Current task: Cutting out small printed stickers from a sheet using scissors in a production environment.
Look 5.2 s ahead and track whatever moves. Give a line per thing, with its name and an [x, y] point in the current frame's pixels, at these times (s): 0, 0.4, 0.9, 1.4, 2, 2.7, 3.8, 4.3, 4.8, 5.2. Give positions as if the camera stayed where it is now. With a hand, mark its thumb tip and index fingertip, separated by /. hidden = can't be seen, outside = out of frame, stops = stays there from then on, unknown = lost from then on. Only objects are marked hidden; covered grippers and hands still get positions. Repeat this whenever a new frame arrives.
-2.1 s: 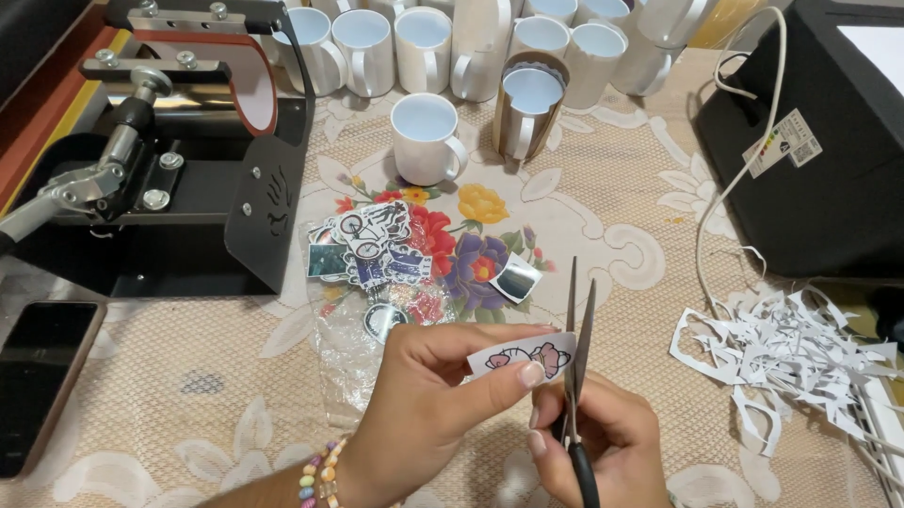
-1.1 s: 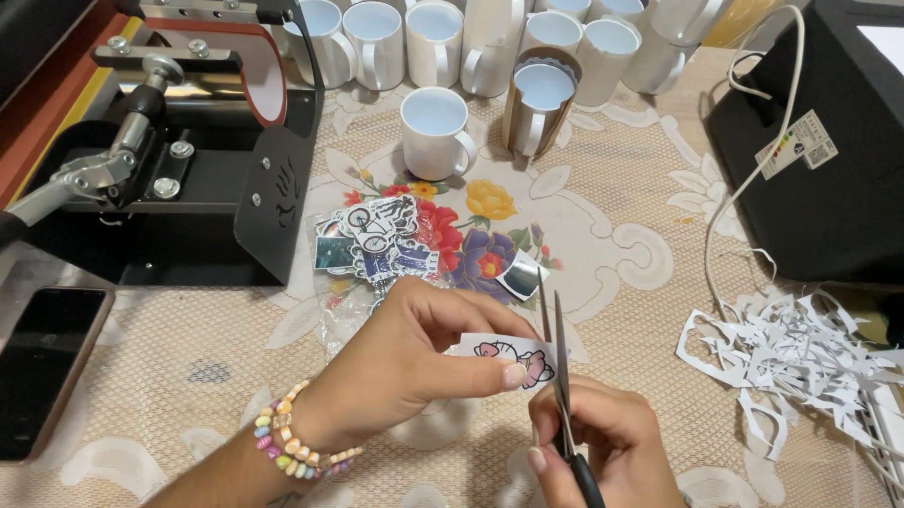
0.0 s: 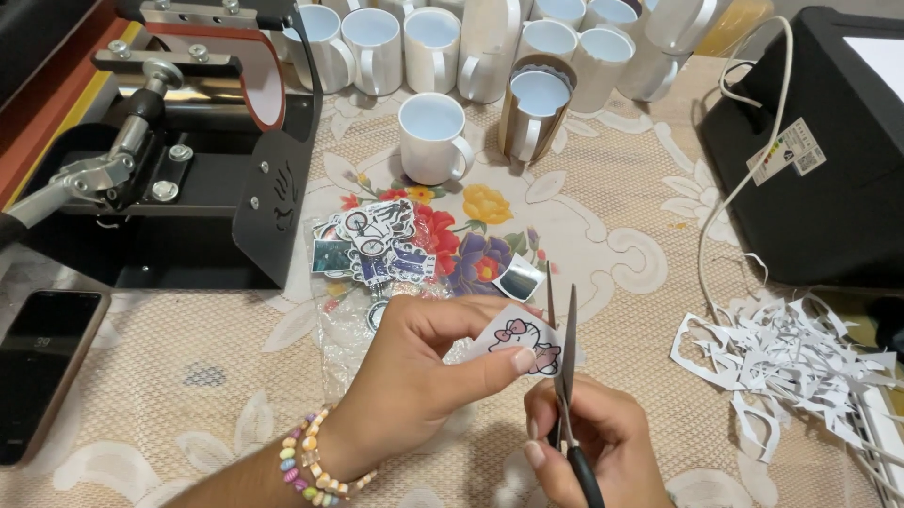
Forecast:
black-handled scissors: [562, 398] [562, 398] [569, 398] [572, 394] [571, 391] [558, 400] [549, 415] [547, 418] [555, 412] [563, 401]
Hello Kitty paper sticker: [523, 344] [523, 346] [530, 351] [533, 351] [532, 336] [523, 332] [515, 364] [512, 373] [522, 372] [528, 368]
left hand: [534, 359]/[538, 358] [533, 361]/[535, 357] [541, 367]/[535, 369] [543, 364]/[535, 377] [532, 349]/[538, 334] [520, 335]/[519, 332] [509, 361]/[502, 367] [511, 372]/[503, 374] [517, 374]/[512, 371] [518, 374]/[517, 374]
right hand: [526, 440]/[547, 441] [523, 441]/[544, 439] [526, 437]/[544, 436] [528, 434]/[551, 434] [529, 432]/[551, 436] [518, 441]/[539, 445] [511, 454]/[538, 460] [509, 460]/[528, 460] [517, 451]/[537, 455] [523, 442]/[541, 447]

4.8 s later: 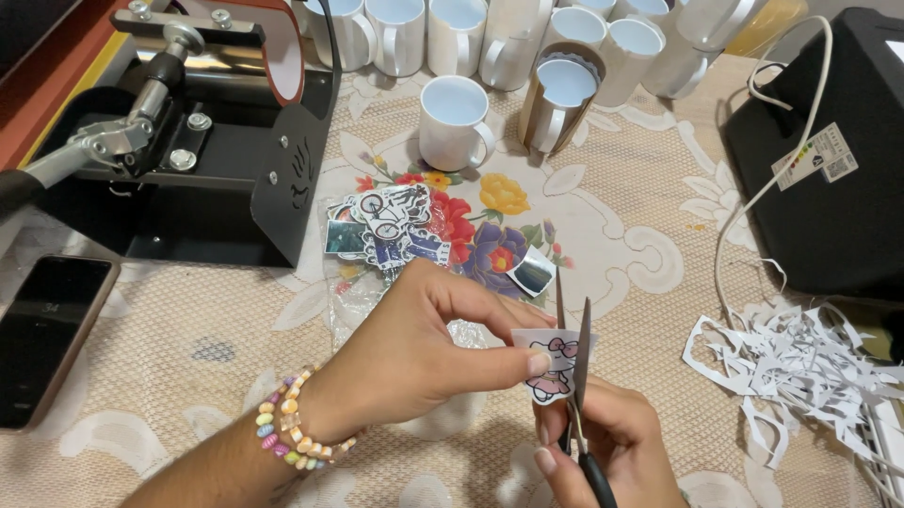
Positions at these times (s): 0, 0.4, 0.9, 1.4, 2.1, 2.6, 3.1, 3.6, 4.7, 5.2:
black-handled scissors: [575, 406] [583, 396] [586, 395] [589, 392] [584, 388] [593, 379] [584, 384] [591, 384] stops
Hello Kitty paper sticker: [551, 364] [557, 361] [562, 361] [560, 351] [549, 339] [558, 333] [552, 329] [558, 350] [560, 360] [555, 360]
left hand: [545, 366]/[541, 363] [547, 366]/[546, 366] [552, 376]/[555, 379] [548, 358]/[551, 350] [545, 335]/[539, 346] [567, 347]/[562, 362] [556, 339]/[541, 354] [571, 356]/[535, 391] [573, 370]/[555, 392] [561, 371]/[541, 374]
right hand: [536, 443]/[554, 448] [541, 435]/[558, 440] [543, 431]/[552, 426] [543, 427]/[563, 436] [540, 427]/[562, 432] [546, 420]/[567, 422] [537, 424]/[558, 426] [541, 422]/[559, 427] [549, 421]/[567, 430] [550, 429]/[569, 434]

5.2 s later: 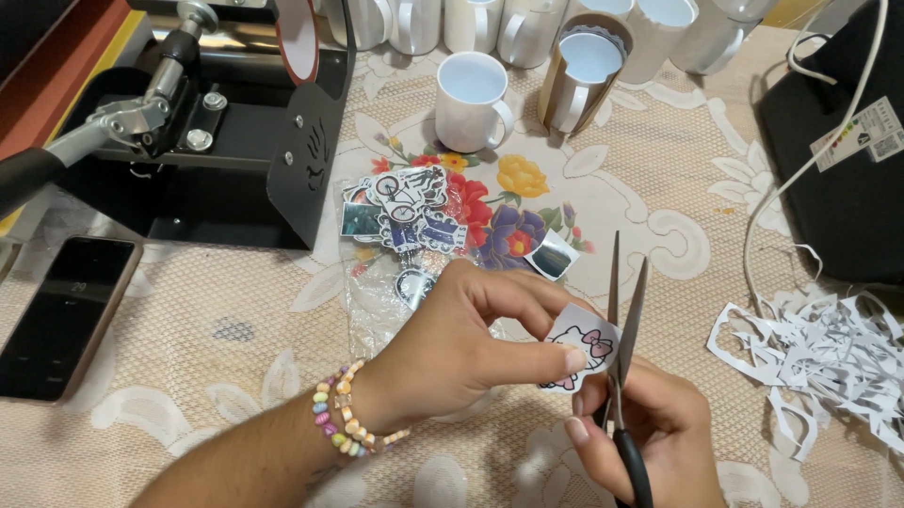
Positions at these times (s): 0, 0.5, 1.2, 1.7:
black-handled scissors: [616, 378] [608, 397] [633, 374] [623, 372]
Hello Kitty paper sticker: [576, 349] [555, 356] [591, 312] [588, 330]
left hand: [582, 360]/[561, 363] [555, 374]/[529, 367] [586, 333]/[586, 321] [584, 349]/[564, 355]
right hand: [568, 418]/[588, 424] [574, 439]/[589, 443] [581, 417]/[596, 417] [576, 413]/[589, 410]

